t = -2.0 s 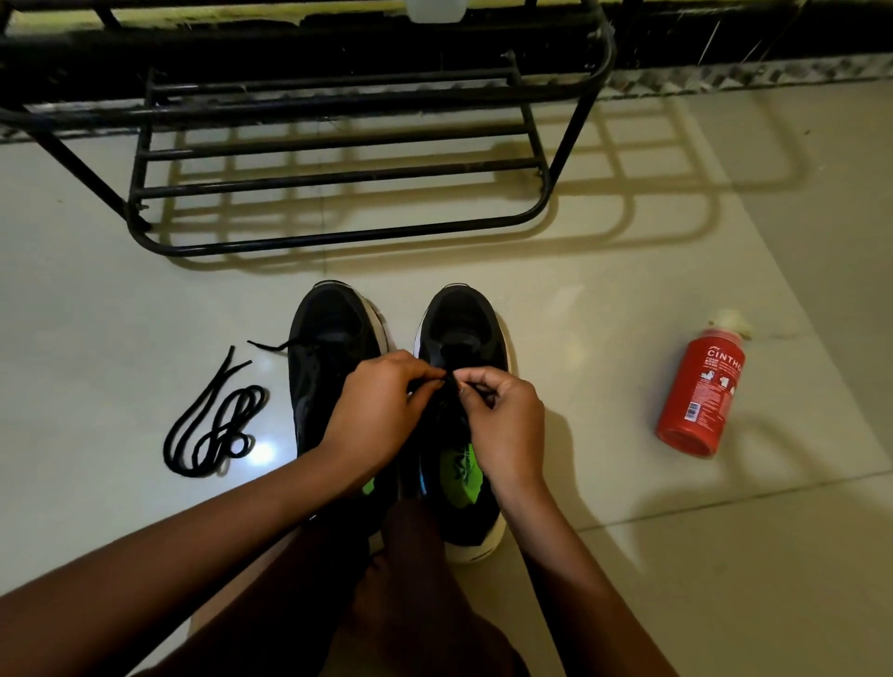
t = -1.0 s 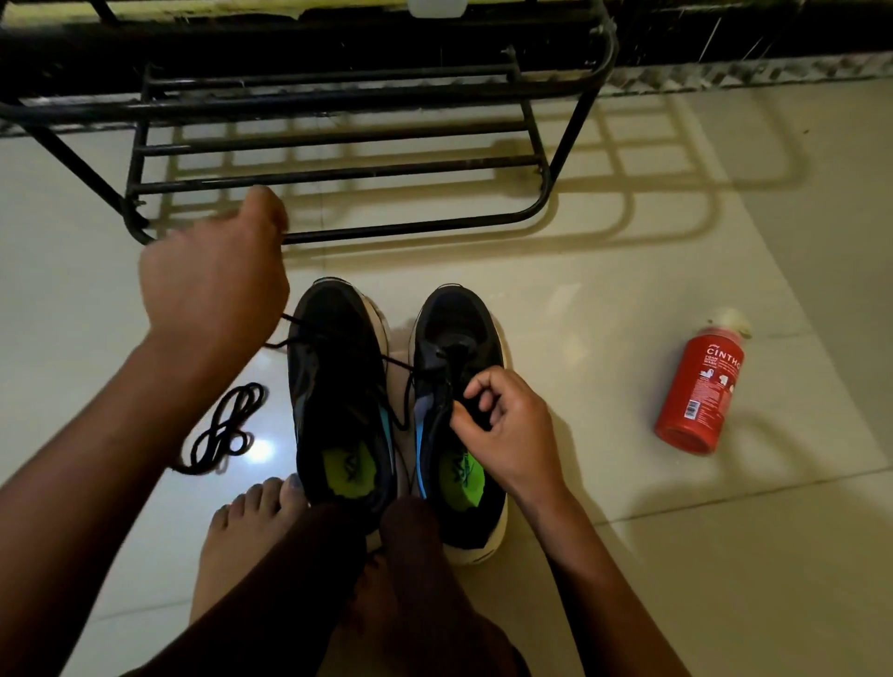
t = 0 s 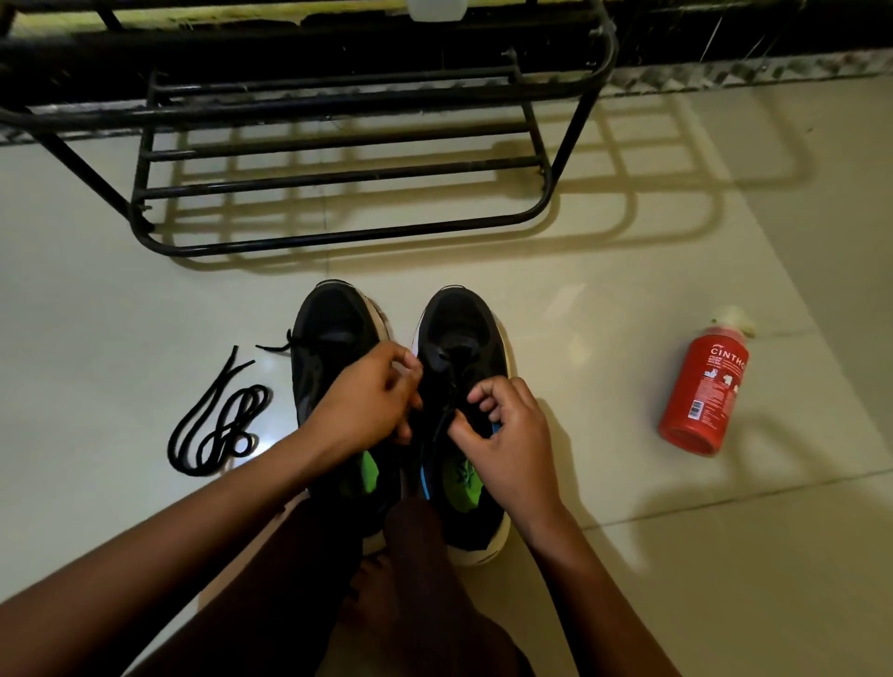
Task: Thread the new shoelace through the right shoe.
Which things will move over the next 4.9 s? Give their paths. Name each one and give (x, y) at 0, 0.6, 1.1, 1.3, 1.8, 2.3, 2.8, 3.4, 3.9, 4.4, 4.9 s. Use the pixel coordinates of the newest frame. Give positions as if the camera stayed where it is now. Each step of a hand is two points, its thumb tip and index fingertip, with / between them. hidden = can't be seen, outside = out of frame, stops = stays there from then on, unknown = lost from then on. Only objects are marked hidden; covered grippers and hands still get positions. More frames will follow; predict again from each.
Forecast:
black shoelace: (424, 380) (426, 367) (417, 344) (419, 342) (444, 361) (452, 361) (460, 382) (434, 352) (474, 373) stops
left hand: (418, 365)/(424, 365) (423, 331)/(424, 335) (429, 290)/(439, 275) (431, 294)/(440, 277) (360, 282)/(383, 280) (371, 310)/(387, 300) (476, 399)/(477, 380) (432, 310)/(443, 301) (472, 366)/(481, 351) (466, 375)/(461, 377) (470, 372)/(473, 363)
right hand: (450, 412)/(467, 404) (469, 387)/(475, 382) (411, 378)/(411, 349) (406, 376)/(396, 355) (522, 373)/(512, 387) (544, 371)/(560, 385) (464, 384)/(463, 390) (438, 424)/(464, 366) (493, 395)/(470, 377) (494, 394)/(473, 373) (487, 369)/(474, 374)

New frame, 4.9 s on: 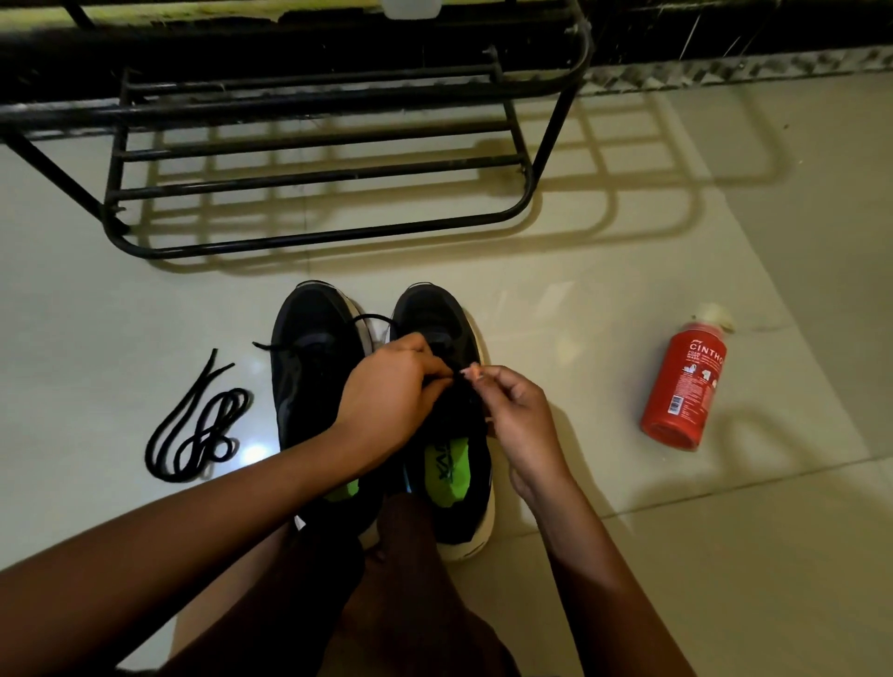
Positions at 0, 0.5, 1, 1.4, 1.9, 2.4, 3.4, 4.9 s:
black shoelace: (458, 373) (496, 385) (445, 382) (497, 384) (477, 391) (478, 395) (436, 399) (424, 396)
left hand: (451, 372)/(454, 362) (440, 394)/(386, 310) (424, 392)/(379, 339) (417, 388)/(395, 380) (395, 386)/(392, 387) (392, 383)/(390, 389) (434, 392)/(428, 387) (420, 399)/(424, 377)
right hand: (468, 368)/(455, 373) (632, 379)/(645, 391) (461, 381)/(458, 386) (534, 390)/(537, 380) (493, 397)/(482, 396) (504, 399)/(489, 395) (437, 403)/(433, 399) (427, 402)/(422, 393)

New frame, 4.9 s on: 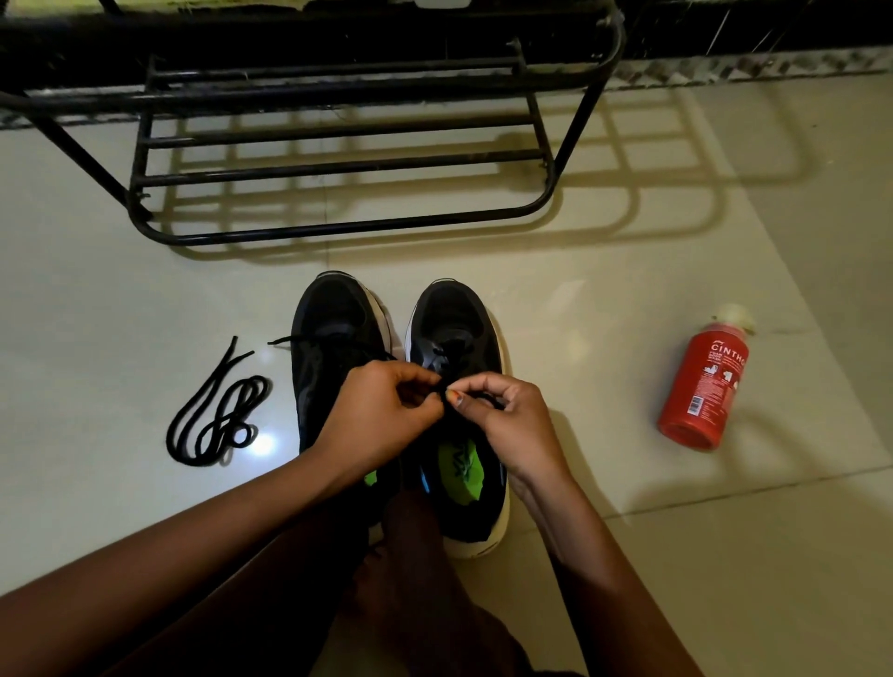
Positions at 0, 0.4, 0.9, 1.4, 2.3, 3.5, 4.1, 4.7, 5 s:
black shoelace: (444, 388) (438, 386) (406, 356) (393, 372) (421, 374) (409, 358) (440, 375) (456, 384) (450, 362)
left hand: (440, 392)/(444, 370) (423, 380)/(442, 368) (362, 305)/(373, 312) (310, 326)/(310, 326) (402, 329)/(414, 359) (416, 297)/(432, 286) (356, 287)/(379, 286) (472, 408)/(488, 372) (446, 351)/(455, 338)
right hand: (446, 395)/(443, 385) (439, 391)/(438, 385) (453, 397)/(482, 395) (455, 399)/(491, 426) (447, 414)/(481, 414) (404, 395)/(416, 344) (506, 375)/(496, 400) (449, 385)/(461, 400) (437, 416)/(455, 367)

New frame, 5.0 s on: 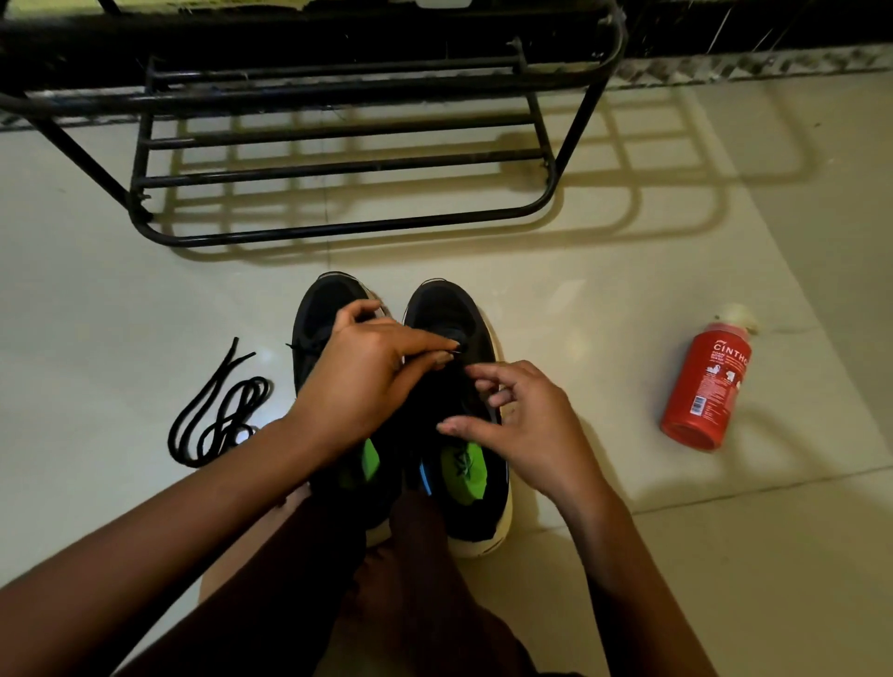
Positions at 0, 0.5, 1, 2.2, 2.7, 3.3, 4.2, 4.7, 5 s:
black shoelace: (452, 363) (434, 360) (462, 384) (484, 382) (480, 383) (473, 379) (522, 399) (502, 379) (521, 372)
left hand: (447, 352)/(457, 339) (424, 311)/(429, 312) (456, 372)/(462, 364) (468, 369)/(476, 362) (460, 374)/(458, 375) (464, 375)/(471, 378) (470, 423)/(443, 331) (466, 421)/(431, 369) (466, 426)/(437, 376)
right hand: (439, 417)/(457, 368) (450, 417)/(454, 369) (472, 395)/(466, 383) (484, 391)/(470, 383) (482, 390)/(473, 378) (475, 387)/(477, 372) (702, 375)/(676, 375) (513, 382)/(509, 392) (562, 377)/(558, 370)

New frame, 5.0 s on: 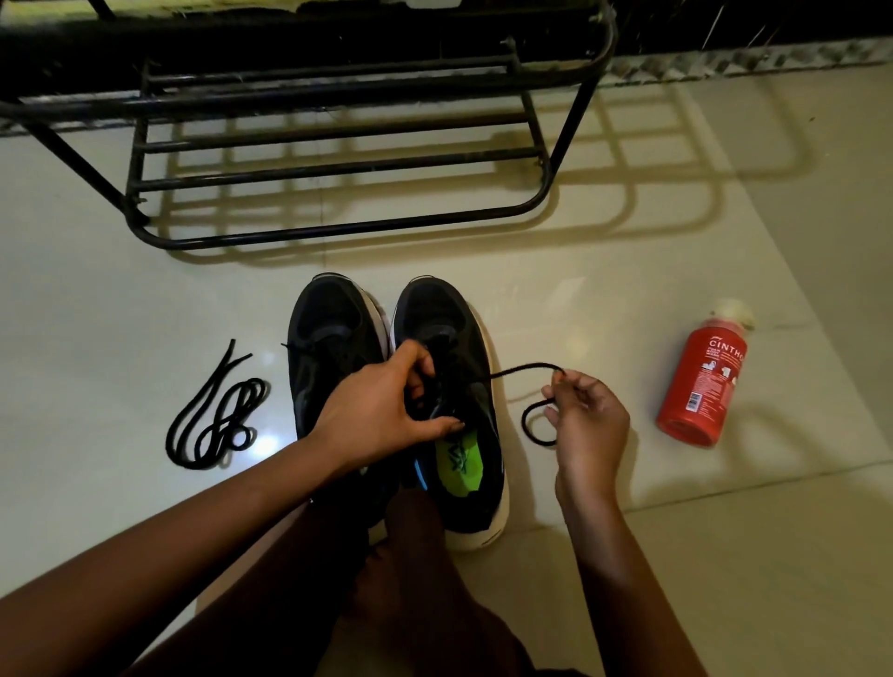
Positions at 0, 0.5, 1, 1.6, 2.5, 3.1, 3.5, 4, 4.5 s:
black shoelace: (516, 370) (453, 387) (449, 386) (426, 353) (407, 374) (466, 387) stops
left hand: (461, 424)/(432, 376) (428, 388)/(424, 381) (415, 382)/(418, 394) (417, 307)/(436, 302) (405, 315)/(416, 288) (419, 362)/(436, 327) (462, 388)/(467, 377) (456, 395)/(456, 393) (464, 386)/(458, 390)
right hand: (558, 375)/(554, 368) (484, 382)/(473, 381) (492, 384)/(481, 383) (457, 372)/(466, 355) (405, 388)/(402, 416) (486, 390)/(485, 391) (461, 389)/(464, 389) (464, 400)/(471, 383) (467, 398)/(471, 385)

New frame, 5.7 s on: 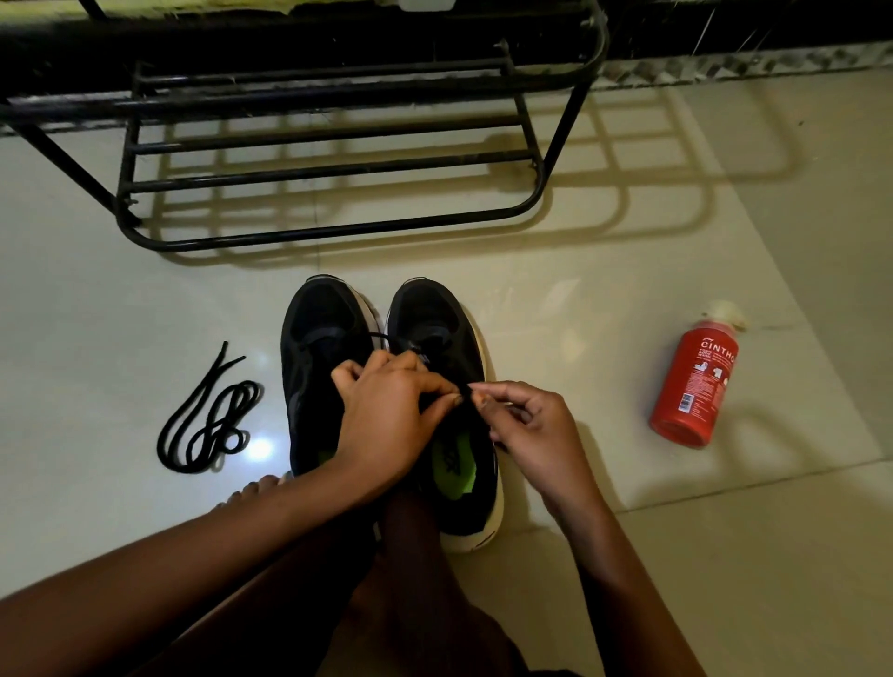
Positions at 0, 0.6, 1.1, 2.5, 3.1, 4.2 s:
black shoelace: (466, 391) (500, 391) (497, 395) (463, 392) (480, 395) (477, 417)
black sneaker with green insole: (449, 415) (445, 409) (445, 410) (445, 410) (445, 410) (431, 413)
left hand: (458, 388)/(460, 381) (459, 411)/(407, 368) (459, 415)/(398, 380) (454, 411)/(449, 391) (452, 412)/(419, 384) (425, 424)/(433, 446)
right hand: (469, 397)/(463, 382) (574, 367)/(568, 370) (516, 384)/(515, 375) (472, 386)/(465, 379) (488, 365)/(481, 385) (515, 362)/(491, 371)

